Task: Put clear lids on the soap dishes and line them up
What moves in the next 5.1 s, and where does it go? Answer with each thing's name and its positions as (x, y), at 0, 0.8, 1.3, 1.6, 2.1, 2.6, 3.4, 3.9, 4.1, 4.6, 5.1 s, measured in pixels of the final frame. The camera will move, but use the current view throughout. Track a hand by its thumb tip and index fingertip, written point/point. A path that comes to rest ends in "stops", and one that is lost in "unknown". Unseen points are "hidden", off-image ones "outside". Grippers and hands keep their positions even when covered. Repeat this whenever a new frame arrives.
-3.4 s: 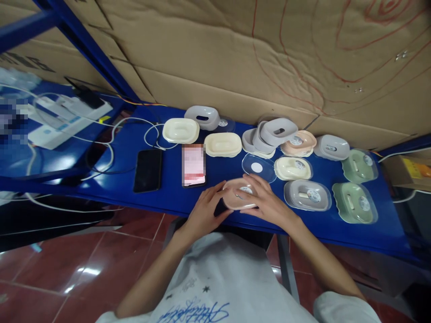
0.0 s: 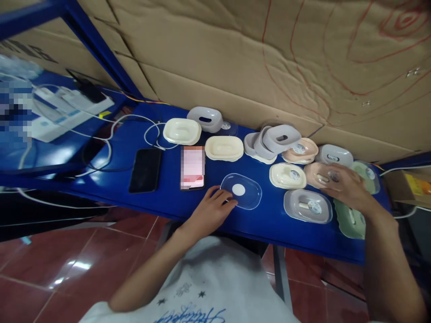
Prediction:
clear lid with sticker: (241, 190) (229, 195) (227, 187) (227, 187) (227, 187) (227, 187) (227, 187) (222, 176) (231, 176) (246, 182) (234, 198)
grey soap dish: (282, 137) (276, 172) (254, 199) (252, 191) (255, 218) (241, 215) (234, 211) (232, 213) (231, 213) (230, 208) (234, 202)
cream soap dish tray: (224, 147) (224, 147) (226, 147) (232, 148) (233, 219) (232, 232) hidden hidden hidden hidden hidden
left hand: (230, 205)/(239, 206) (227, 188)/(229, 177) (218, 161)/(223, 151) (222, 167)/(223, 161) (225, 237)/(234, 233) (225, 231)/(233, 220) (222, 230)/(228, 214) (223, 232)/(225, 218) (220, 232)/(224, 219) (219, 225)/(226, 212) (227, 218)/(234, 201)
right hand: (323, 182)/(328, 170) (289, 190)/(280, 180) (256, 217)/(249, 204) (248, 208)/(245, 196) (255, 236)/(253, 224) (242, 235)/(229, 225) (243, 226)/(231, 217) (242, 199)/(231, 184) (244, 195)/(240, 179) (257, 198)/(255, 182) (247, 220)/(243, 205)

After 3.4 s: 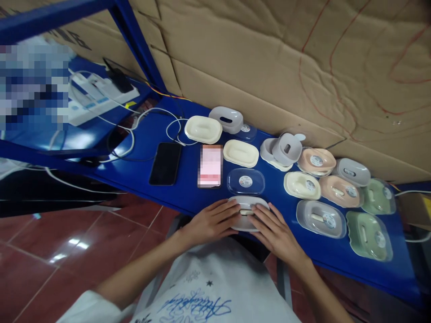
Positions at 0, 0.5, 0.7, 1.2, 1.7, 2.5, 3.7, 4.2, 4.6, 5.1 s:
clear lid with sticker: (246, 181) (244, 178) (251, 179) (266, 187) (252, 201) (252, 201) (255, 197) (269, 186) (268, 183) (264, 174)
grey soap dish: (247, 214) (245, 215) (244, 216) (244, 210) (247, 204) (249, 203) (254, 200) (268, 189) (266, 185) (263, 177)
cream soap dish tray: (240, 153) (240, 153) (240, 153) (240, 153) (240, 153) (240, 153) (240, 153) (245, 152) (258, 163) (253, 214)
left hand: (235, 231)/(243, 216) (236, 233)/(239, 220) (233, 233)/(238, 221) (233, 226)/(242, 214) (241, 220)/(252, 205) (238, 214)/(250, 199) (244, 212)/(252, 188) (239, 171)/(247, 160) (249, 176)/(253, 174) (240, 226)/(248, 222)
right hand: (255, 230)/(244, 219) (258, 203)/(249, 187) (259, 199)/(256, 183) (273, 204)/(273, 188) (260, 224)/(259, 209) (262, 224)/(259, 213) (265, 217)/(267, 200) (273, 208)/(282, 191) (275, 206)/(280, 188) (278, 159)/(290, 147)

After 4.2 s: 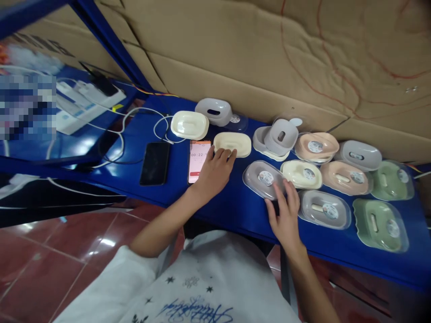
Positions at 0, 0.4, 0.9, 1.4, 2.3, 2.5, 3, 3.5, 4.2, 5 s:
clear lid with sticker: (265, 179) (264, 175) (261, 166) stops
grey soap dish: (264, 181) (263, 179) (261, 169) stops
cream soap dish tray: (232, 144) (240, 153) (242, 206) (234, 198) hidden hidden hidden hidden hidden hidden
grey soap dish: (281, 136) (281, 136) (282, 135) (285, 191) (246, 199) (246, 195) (249, 195) (251, 197) (251, 197) (306, 199)
clear lid with sticker: (236, 121) (236, 121) (236, 121) (236, 121) (236, 121) (236, 121) (241, 128) (260, 165) (254, 195) (310, 197)
left hand: (230, 165)/(237, 152) (237, 170)/(241, 166) (233, 222)/(242, 217) (224, 213)/(228, 210) (233, 216)/(235, 205) (221, 163)/(226, 154) (237, 143)/(248, 123) (260, 186)/(269, 155) (245, 214)/(257, 189) (242, 213)/(255, 195)
right hand: (268, 201)/(274, 182) (269, 199)/(272, 180) (270, 148)/(283, 134) (287, 224)/(291, 210) (262, 222)/(247, 210) (260, 219)/(248, 206) (260, 219)/(252, 206) (259, 219)/(274, 197) (260, 217)/(259, 201) (311, 218)/(330, 202)

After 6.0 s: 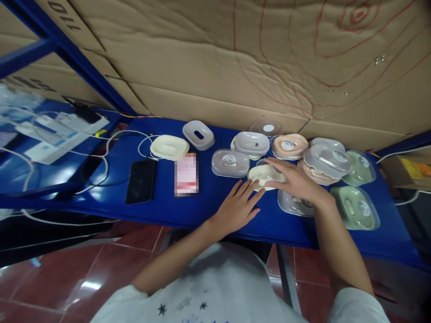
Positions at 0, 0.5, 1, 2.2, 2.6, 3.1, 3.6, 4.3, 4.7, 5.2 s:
cream soap dish tray: (266, 176) (239, 206) (234, 220) hidden hidden hidden hidden hidden hidden hidden
clear lid with sticker: (269, 173) (264, 169) (264, 169) (265, 169) (263, 169) (231, 195) (236, 197) (264, 172) stops
grey soap dish: (252, 144) (249, 143) (234, 200) (227, 201) (230, 199) (231, 199) (236, 199) (263, 175) stops
cream soap dish tray: (238, 148) (238, 148) (238, 148) (238, 148) (238, 148) (238, 148) (238, 148) (238, 148) (236, 140) (231, 205)
left hand: (260, 208)/(265, 192) (224, 218)/(229, 216) (220, 220)/(228, 210) (217, 218)/(223, 213) (218, 216)/(222, 209) (224, 213)/(219, 185) (226, 213)/(224, 188) (171, 159)/(183, 149) (167, 154)/(171, 151) (179, 144)/(188, 136)
right hand: (266, 183)/(262, 161) (256, 153)/(252, 148) (253, 223)/(236, 211) (265, 180)/(261, 160) (256, 180)/(255, 159) (224, 214)/(220, 191) (230, 214)/(225, 192) (255, 156)/(254, 152) (247, 150)/(247, 149) (245, 226)/(238, 220)

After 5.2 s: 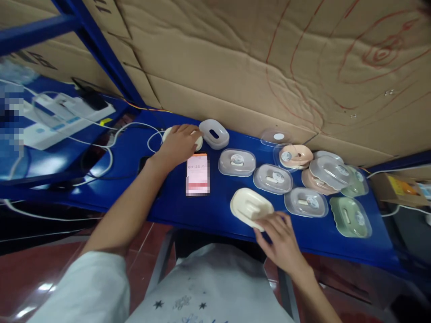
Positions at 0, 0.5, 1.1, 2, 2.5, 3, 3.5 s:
grey soap dish: (214, 134) (241, 164) (249, 205) (244, 203) (244, 202) (245, 202) (226, 138)
clear lid with sticker: (287, 156) (287, 156) (287, 156) (284, 159) (246, 200) (247, 200) (229, 134)
left hand: (194, 143)/(203, 136) (240, 179)/(243, 173) (235, 221)/(248, 217) (234, 217)/(241, 206) (235, 215)/(234, 187) (235, 216)/(239, 190) (221, 148)/(218, 124)
right hand: (258, 229)/(252, 223) (255, 223)/(273, 207) (258, 227)/(255, 213) (276, 174)/(284, 153) (250, 219)/(239, 204) (247, 221)/(238, 205) (286, 148)/(284, 136)

